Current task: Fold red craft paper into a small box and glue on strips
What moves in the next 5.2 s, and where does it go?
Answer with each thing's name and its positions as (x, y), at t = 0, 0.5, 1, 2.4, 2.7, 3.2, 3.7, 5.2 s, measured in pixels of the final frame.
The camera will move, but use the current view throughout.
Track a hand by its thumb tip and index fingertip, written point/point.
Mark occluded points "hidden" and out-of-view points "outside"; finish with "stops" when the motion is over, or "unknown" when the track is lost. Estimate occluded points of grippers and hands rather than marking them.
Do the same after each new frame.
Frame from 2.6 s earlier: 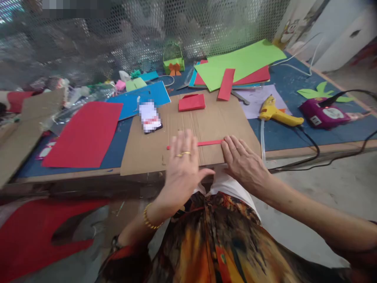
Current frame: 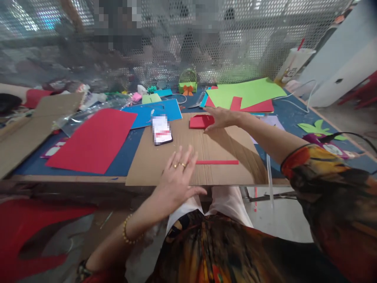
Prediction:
folded red paper box: (201, 122) (199, 120) (202, 123) (235, 177) (234, 174) (228, 174) (226, 178) (218, 172)
left hand: (209, 189)/(199, 153) (191, 145)/(189, 127) (204, 133)/(205, 126) (247, 197)/(231, 169) (244, 189)/(229, 171) (240, 185)/(228, 171) (233, 186)/(223, 174) (220, 174)/(215, 152)
right hand: (205, 131)/(202, 109) (205, 125)/(199, 110) (206, 138)/(200, 111) (241, 177)/(241, 178) (243, 174)/(239, 174) (232, 173)/(234, 178) (235, 172)/(239, 179) (232, 168)/(233, 174)

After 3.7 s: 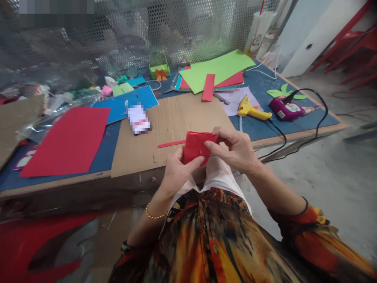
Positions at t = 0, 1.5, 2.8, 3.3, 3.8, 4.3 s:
folded red paper box: (198, 148) (190, 143) (191, 160) (193, 162) (193, 166) (193, 166)
left hand: (209, 156)/(201, 149) (196, 148)/(188, 128) (194, 161)/(194, 153) (192, 164)/(195, 157) (194, 167)/(193, 161) (194, 167)/(194, 161)
right hand: (206, 142)/(213, 148) (204, 139)/(205, 143) (204, 153)/(198, 159) (206, 158)/(196, 164) (207, 165)/(200, 168) (209, 164)/(199, 170)

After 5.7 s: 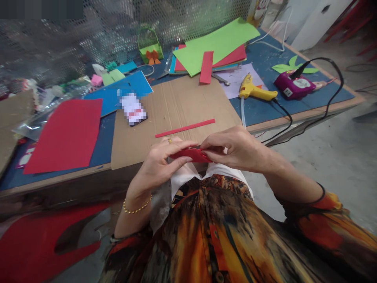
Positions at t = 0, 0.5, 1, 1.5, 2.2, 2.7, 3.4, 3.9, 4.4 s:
folded red paper box: (192, 155) (199, 156) (190, 150) (176, 145) (181, 139) (180, 136) (190, 101) (181, 94) (171, 91)
long thin red paper strip: (186, 128) (186, 128) (186, 128) (189, 120) (193, 112) (189, 117) stops
yellow hot glue gun: (253, 90) (253, 90) (253, 90) (253, 90) (253, 90) (253, 90) (255, 87) (260, 111) (245, 123)
left hand: (195, 157)/(202, 146) (195, 156)/(207, 151) (176, 151)/(190, 153) (169, 152)/(179, 150) (179, 150)/(190, 147) (177, 148)/(189, 144) (183, 94)/(176, 94) (173, 82)/(167, 86) (169, 87)/(159, 84)
right hand: (205, 150)/(204, 159) (204, 148)/(204, 147) (215, 120)/(214, 124) unknown

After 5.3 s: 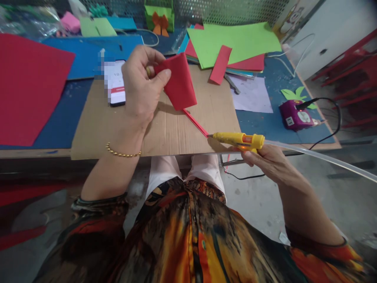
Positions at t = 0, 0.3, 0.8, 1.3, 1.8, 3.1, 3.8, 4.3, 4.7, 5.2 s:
folded red paper box: (178, 82) (180, 83) (192, 104) (192, 107) (192, 108) (192, 110) (192, 110) (191, 110) stops
long thin red paper strip: (188, 114) (188, 114) (188, 114) (188, 114) (188, 114) (188, 114) (188, 114) (188, 114) (188, 114) (196, 127)
yellow hot glue gun: (240, 141) (240, 141) (239, 140) (239, 140) (239, 140) (238, 140) (237, 141) (279, 116) (258, 104) (263, 108)
left hand: (178, 71)/(164, 43) (182, 75)/(166, 63) (187, 97)/(185, 89) (186, 100)/(182, 94) (187, 100)/(183, 94) (186, 102)/(182, 95) (186, 101)/(182, 95) (186, 102)/(183, 95) (186, 102)/(183, 95) (187, 101)/(183, 92)
right hand: (243, 152)/(251, 162) (243, 152)/(252, 164) (239, 151)/(237, 157) (241, 151)/(244, 160) (242, 150)/(248, 162) (242, 150)/(253, 162) (240, 150)/(251, 163) (268, 126)/(264, 129) (264, 112)/(269, 105) (199, 125)/(204, 125)

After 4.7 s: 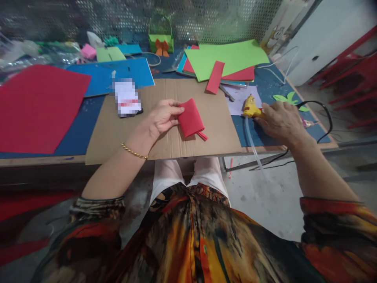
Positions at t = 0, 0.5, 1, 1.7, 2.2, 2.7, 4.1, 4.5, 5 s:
folded red paper box: (190, 118) (189, 116) (163, 114) (170, 134) (166, 143) (168, 143) (169, 144) (168, 144) (173, 144)
long thin red paper strip: (200, 134) (196, 133) (190, 108) hidden (249, 148) (240, 147) (232, 146) (232, 146) (271, 151)
left hand: (186, 111)/(184, 105) (187, 110)/(183, 103) (159, 109)/(157, 106) (175, 150)/(183, 150) (181, 156)/(185, 153) (184, 154)/(189, 153) (184, 154)/(188, 156) (183, 155)/(187, 156) (166, 146)/(172, 152)
right hand: (259, 116)/(264, 110) (198, 131)/(204, 130) (199, 127)/(211, 127) (212, 140)/(216, 154) (203, 142)/(206, 154) (202, 144)/(204, 156) (198, 146)/(200, 162) (198, 146)/(199, 160) (226, 129)/(229, 140)

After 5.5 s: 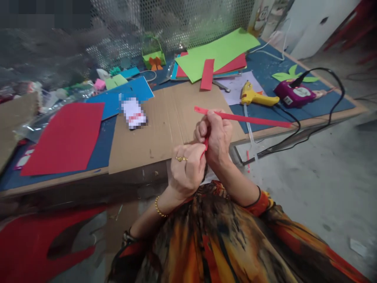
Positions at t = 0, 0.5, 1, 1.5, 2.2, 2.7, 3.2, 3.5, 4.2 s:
folded red paper box: (204, 148) (199, 157) (188, 150) (189, 150) (191, 149) stops
long thin red paper strip: (243, 119) (254, 117) (284, 140) (281, 144) (281, 142) (280, 141) (279, 135) stops
left hand: (206, 153)/(212, 148) (214, 175)/(197, 128) (207, 165)/(193, 133) (207, 164)/(194, 132) (207, 163)/(195, 132) (205, 160)/(194, 132) (205, 161)/(196, 133) stops
right hand: (216, 96)/(212, 121) (225, 95)/(217, 120) (225, 143)/(226, 155) (220, 144)/(220, 154) (217, 147)/(219, 157) (216, 149)/(217, 158) (214, 148)/(217, 158) stops

